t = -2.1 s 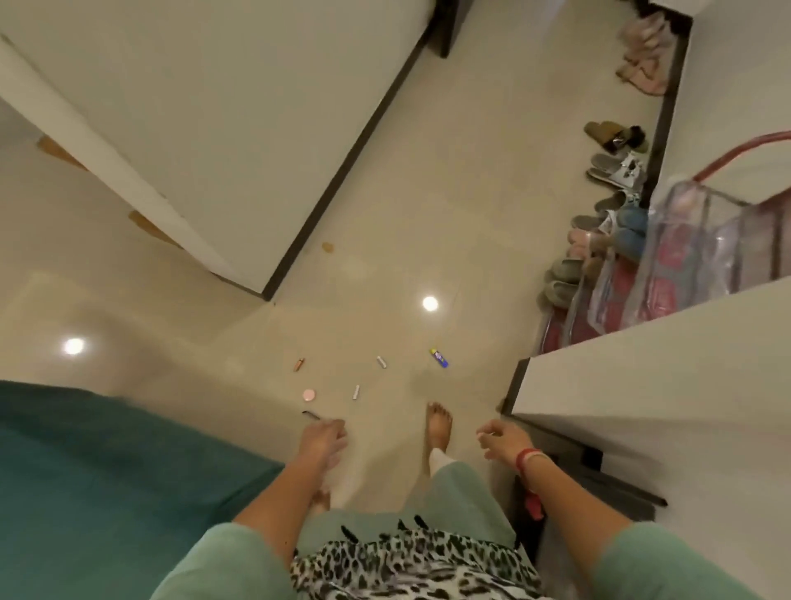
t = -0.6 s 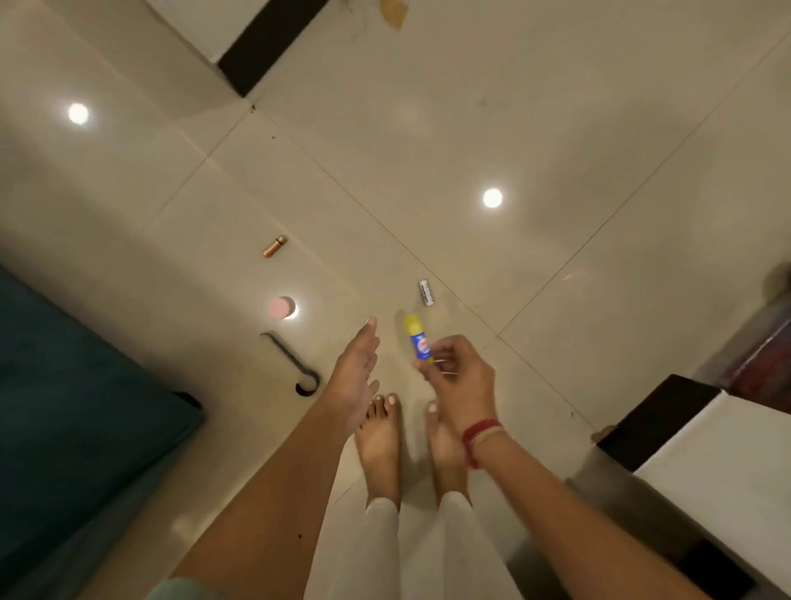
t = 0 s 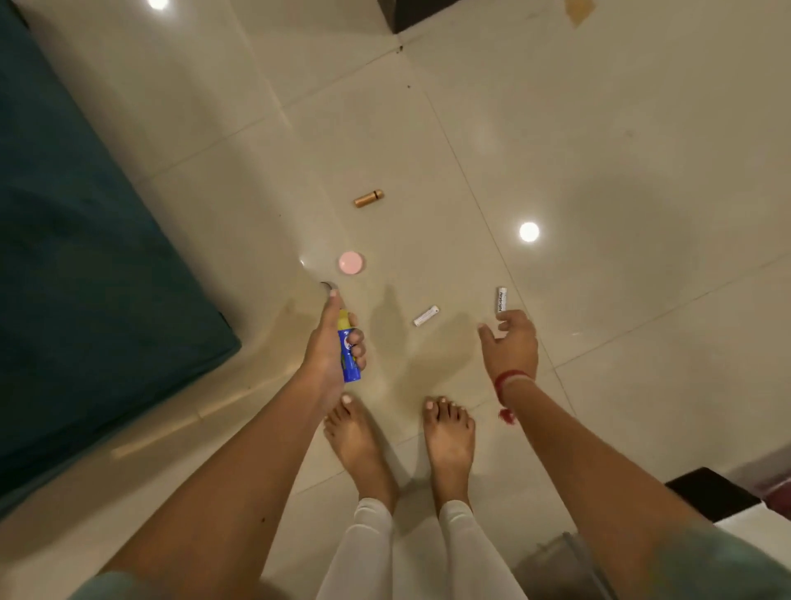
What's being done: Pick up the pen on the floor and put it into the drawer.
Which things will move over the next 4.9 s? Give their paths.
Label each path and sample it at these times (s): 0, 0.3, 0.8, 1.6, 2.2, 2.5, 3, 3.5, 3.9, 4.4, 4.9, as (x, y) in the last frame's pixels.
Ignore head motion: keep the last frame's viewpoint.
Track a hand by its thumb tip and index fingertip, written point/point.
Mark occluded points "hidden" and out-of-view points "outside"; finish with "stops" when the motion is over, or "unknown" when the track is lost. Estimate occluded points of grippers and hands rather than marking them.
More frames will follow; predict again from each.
blue and yellow glue stick: (349, 349) (357, 356) (311, 350) (288, 373) (332, 355) (325, 350) (314, 314) (301, 307) (303, 316) (313, 345) (307, 381)
white battery: (502, 299) (495, 295) (430, 326) (292, 392) (332, 374) (326, 363) (315, 345) (305, 327) hidden hidden hidden
white battery: (426, 315) (426, 315) (426, 315) (426, 315) (429, 312) (410, 303) (335, 316) (322, 308) (323, 309) (333, 351) (339, 381)
black curled strap: (328, 287) (328, 287) (328, 287) (327, 332) (348, 353) (340, 359) (331, 323) (316, 309) (293, 285) (328, 355) (333, 393)
small gold tube: (368, 198) (368, 198) (368, 198) (368, 198) (368, 198) (368, 198) (368, 198) (363, 195) (316, 321) (322, 356) (325, 394)
round pink container: (351, 262) (351, 262) (351, 262) (351, 262) (351, 262) (351, 262) (351, 262) (351, 262) (351, 262) (351, 262) (428, 315)
left hand: (339, 291)/(348, 326) (350, 302)/(360, 335) (331, 322)/(329, 345) (305, 338)/(301, 347) (348, 331)/(349, 324) (347, 329)/(337, 329) (331, 293)/(330, 286) (318, 286)/(311, 277) (314, 282)/(321, 296) (337, 329)/(327, 326) (340, 358)/(328, 355)
right hand: (482, 324)/(496, 317) (499, 306)/(499, 305) (338, 394)/(331, 391) (337, 350)/(337, 331) (414, 307)/(432, 302) (402, 308)/(414, 292) (381, 271)/(371, 259) (371, 204)/(368, 198) (322, 330)/(319, 318) (352, 280)/(347, 242) (403, 309)/(421, 296)

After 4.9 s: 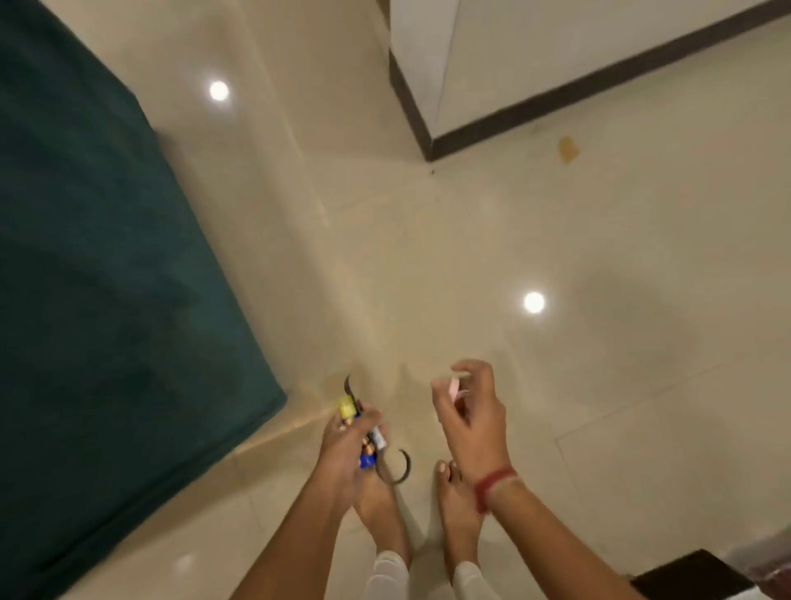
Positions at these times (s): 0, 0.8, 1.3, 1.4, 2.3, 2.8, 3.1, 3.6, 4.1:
blue and yellow glue stick: (358, 434) hidden hidden hidden hidden hidden outside outside outside
white battery: (377, 437) hidden hidden hidden hidden hidden outside outside outside
black curled strap: (376, 445) hidden hidden hidden hidden hidden outside outside outside
small gold tube: (367, 447) hidden hidden hidden hidden hidden outside outside outside
round pink container: (455, 388) hidden hidden hidden hidden hidden outside outside outside

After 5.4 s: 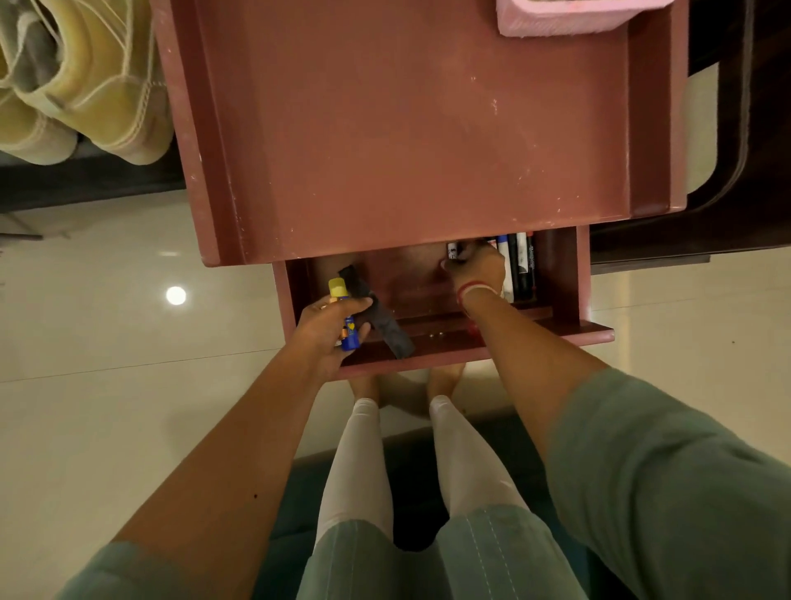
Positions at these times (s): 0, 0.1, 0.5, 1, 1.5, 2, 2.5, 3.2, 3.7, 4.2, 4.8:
blue and yellow glue stick: (345, 314) (342, 311) (359, 302) (343, 303) (369, 303) (378, 290) (385, 290) (411, 254) (414, 260) stops
white battery: hidden hidden hidden hidden (361, 314) (370, 302) (371, 307) (363, 304) (382, 296) (446, 250) (431, 253)
black curled strap: (377, 314) (375, 310) (393, 301) (408, 269) (420, 282) stops
small gold tube: hidden hidden hidden hidden (376, 297) (448, 251) (447, 252) (447, 252) (447, 252) hidden hidden
left hand: (371, 302)/(363, 295) (370, 298)/(360, 292) (392, 285)/(383, 281) (364, 286)/(362, 282) (364, 283)/(377, 290) (393, 281)/(388, 277) (381, 281)/(384, 275) (360, 292)/(375, 276) (398, 282)/(382, 275) (353, 262)/(377, 275) (351, 276)/(364, 281)
right hand: (445, 260)/(457, 260) (444, 261)/(458, 261) (392, 314)/(398, 308) (402, 276)/(414, 276) (373, 306)/(379, 301) (446, 255)/(449, 260) (417, 265)/(422, 264) (406, 259)/(416, 256) (392, 299)/(393, 290) (446, 260)/(450, 258) (431, 258)/(428, 233)

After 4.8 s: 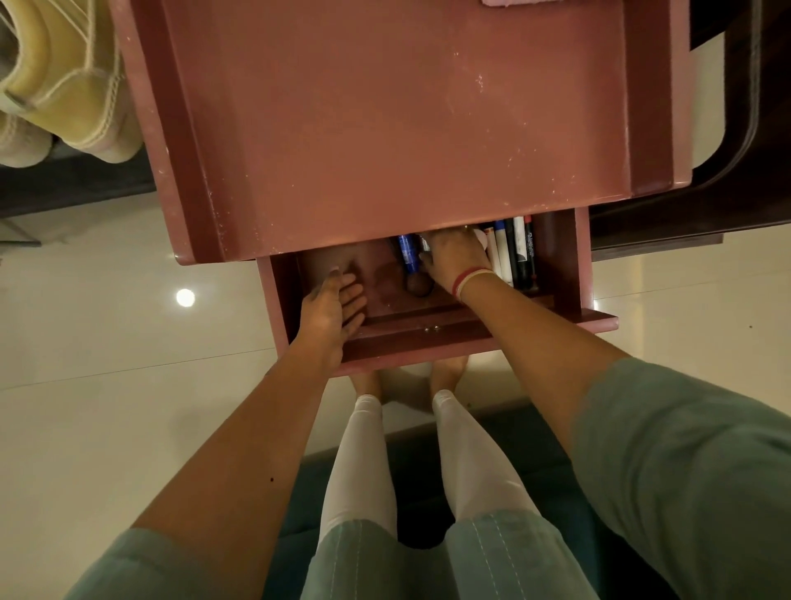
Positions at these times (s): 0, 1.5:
reddish-brown drawer: (431, 292) (430, 257)
left hand: (341, 271)/(356, 276) (199, 317)/(275, 296)
right hand: (426, 249)/(422, 223) (599, 270)/(505, 258)

